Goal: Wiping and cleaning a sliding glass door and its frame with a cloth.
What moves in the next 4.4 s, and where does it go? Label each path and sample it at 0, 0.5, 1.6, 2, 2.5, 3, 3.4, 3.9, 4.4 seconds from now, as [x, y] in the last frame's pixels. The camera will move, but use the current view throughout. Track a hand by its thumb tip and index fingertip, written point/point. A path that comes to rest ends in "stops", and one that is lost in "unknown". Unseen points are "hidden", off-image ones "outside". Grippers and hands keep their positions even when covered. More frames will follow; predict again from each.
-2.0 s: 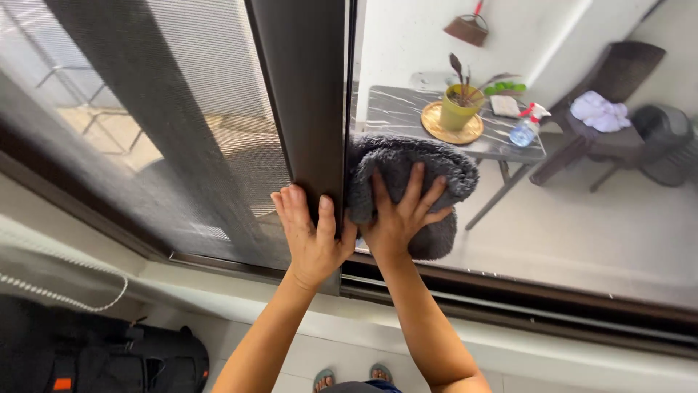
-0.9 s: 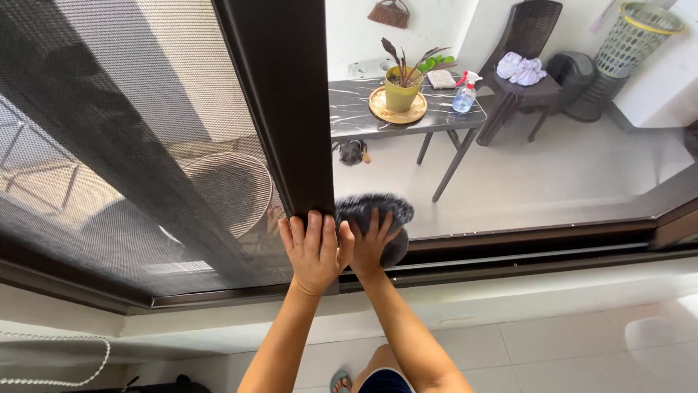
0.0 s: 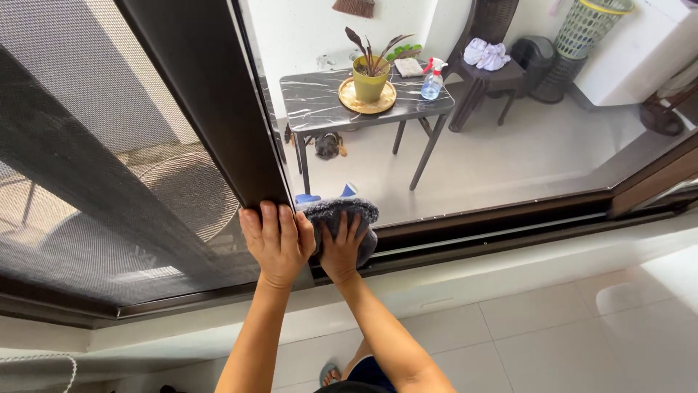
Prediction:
gray fluffy cleaning cloth: [342, 226] [365, 228] [354, 179] [426, 170] [358, 185] [359, 191] [346, 199] [343, 203] [350, 227]
left hand: [296, 214]/[282, 203] [295, 219]/[283, 206] [299, 220]/[289, 206] [296, 221]/[285, 210] [298, 222]/[288, 208] [298, 224]/[287, 207] [298, 222]/[289, 210] [296, 222]/[286, 210] [307, 234]/[291, 219]
right hand: [321, 238]/[321, 221] [344, 225]/[365, 208] [330, 193]/[344, 169] [415, 168]/[424, 149] [345, 202]/[339, 175] [331, 198]/[354, 184] [300, 217]/[314, 186] [300, 220]/[314, 188] [353, 234]/[350, 205]

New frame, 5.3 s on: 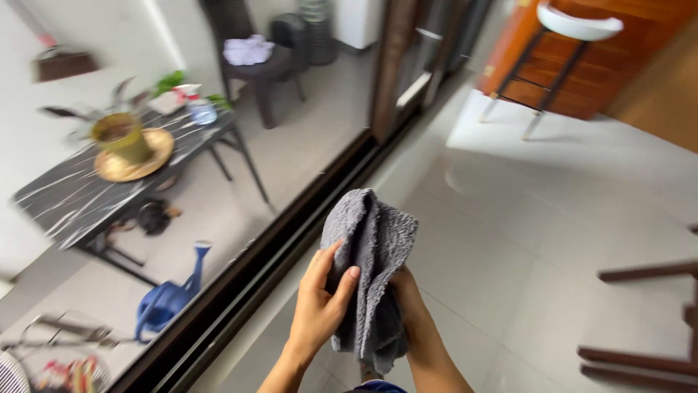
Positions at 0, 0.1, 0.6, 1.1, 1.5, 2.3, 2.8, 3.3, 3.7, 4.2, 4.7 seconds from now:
gray fluffy cleaning cloth: [370, 275] [391, 282] [534, 355] outside outside outside outside outside outside outside outside
left hand: [360, 272]/[348, 240] [381, 267]/[372, 241] [536, 316]/[538, 308] outside outside outside outside outside outside outside outside
right hand: [378, 264]/[361, 249] [402, 271]/[390, 250] [550, 353]/[540, 327] outside outside outside outside outside outside outside outside

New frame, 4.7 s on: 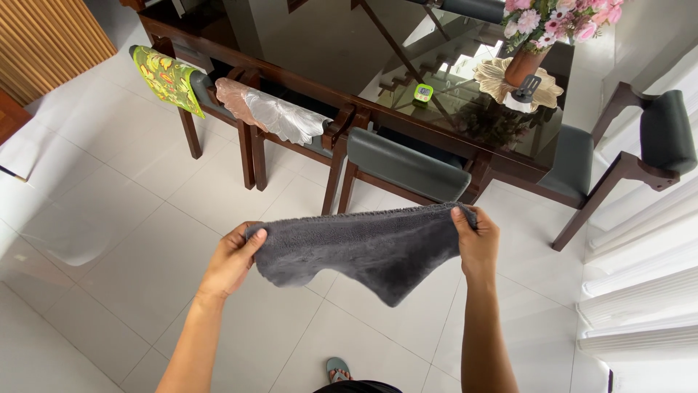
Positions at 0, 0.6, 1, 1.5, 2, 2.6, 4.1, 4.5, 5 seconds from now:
gray fluffy cleaning cloth: [360, 249] [364, 256] [349, 248] [335, 248] [331, 229] [325, 238] [317, 232] [320, 226] [307, 224]
left hand: [266, 235]/[273, 231] [355, 233]/[349, 211] [344, 239]/[357, 209] [326, 212]/[331, 204] [285, 206]/[296, 199] [236, 196]/[295, 192] [256, 210]/[277, 207] [274, 215]/[272, 218] [278, 232]/[268, 206]
right hand: [454, 208]/[452, 209] [388, 214]/[384, 222] [383, 211]/[380, 200] [353, 258]/[359, 232] [384, 211]/[388, 205] [393, 199]/[359, 209] [361, 207]/[361, 211] [368, 202]/[372, 209] [352, 214]/[349, 184]

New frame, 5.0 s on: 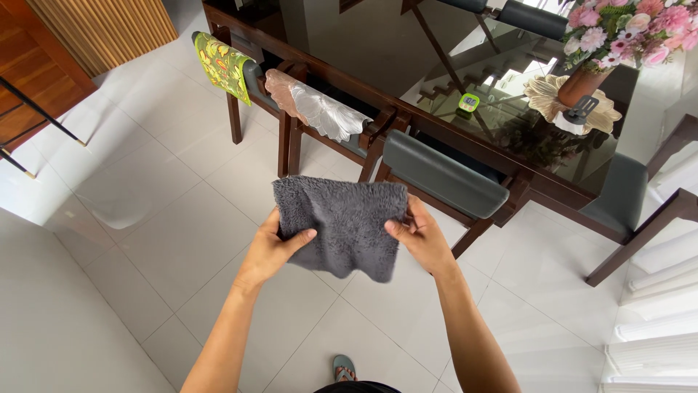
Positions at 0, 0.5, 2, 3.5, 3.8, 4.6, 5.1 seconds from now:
gray fluffy cleaning cloth: [340, 226] [332, 244] outside outside outside outside outside
left hand: [312, 230]/[305, 202] [281, 234]/[283, 218] outside outside outside outside outside
right hand: [386, 224]/[388, 193] [383, 214]/[363, 195] outside outside outside outside outside

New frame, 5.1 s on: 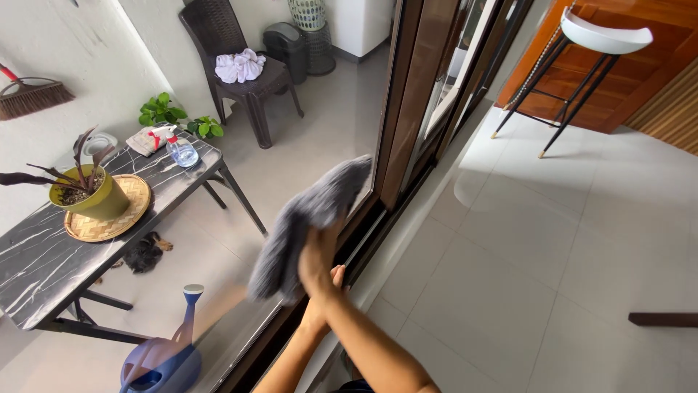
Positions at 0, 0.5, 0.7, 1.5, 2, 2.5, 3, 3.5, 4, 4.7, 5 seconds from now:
gray fluffy cleaning cloth: [305, 227] [260, 244] [325, 205] [324, 157] [221, 288] [321, 222] [209, 291] [285, 215] [228, 275] [312, 198] [294, 247]
left hand: [343, 286]/[341, 265] [338, 290]/[337, 274] [342, 301]/[343, 279] [334, 309]/[340, 282] [336, 304]/[340, 285] [338, 307]/[346, 284] [337, 299]/[342, 283] [345, 308]/[349, 291] [337, 294]/[343, 276] [336, 302]/[342, 283] [338, 295]/[345, 282]
right hand: [315, 217]/[341, 197] [222, 277]/[272, 205] [319, 195]/[354, 169] [231, 204]/[262, 127] [183, 367]/[217, 307] [327, 204]/[337, 190] [193, 331]/[241, 253] [241, 281]/[272, 221] [185, 366]/[219, 294] [292, 198]/[339, 162] [304, 233]/[328, 206]

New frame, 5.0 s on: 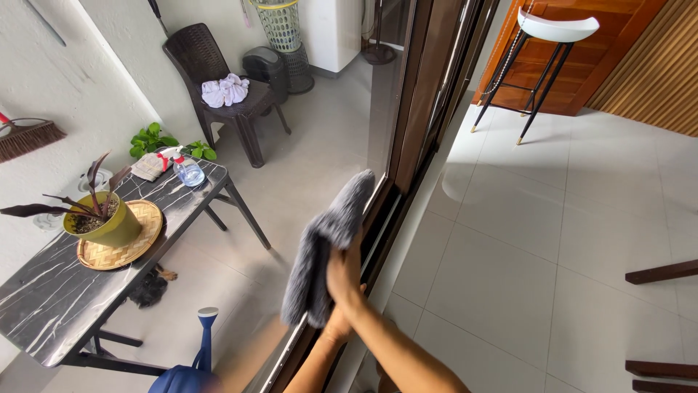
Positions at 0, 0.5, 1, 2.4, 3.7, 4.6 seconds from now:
gray fluffy cleaning cloth: [325, 249] [307, 208] [342, 228] [319, 257] [259, 283] outside
left hand: [358, 301]/[364, 287] [364, 308]/[368, 288] [363, 308]/[366, 290] [371, 312]/[373, 294] [333, 344]/[314, 328] [254, 330]/[169, 391]
right hand: [333, 234]/[352, 207] [288, 244]/[322, 183] [355, 217]/[355, 202] [356, 210]/[363, 199] [289, 317]/[255, 276] outside

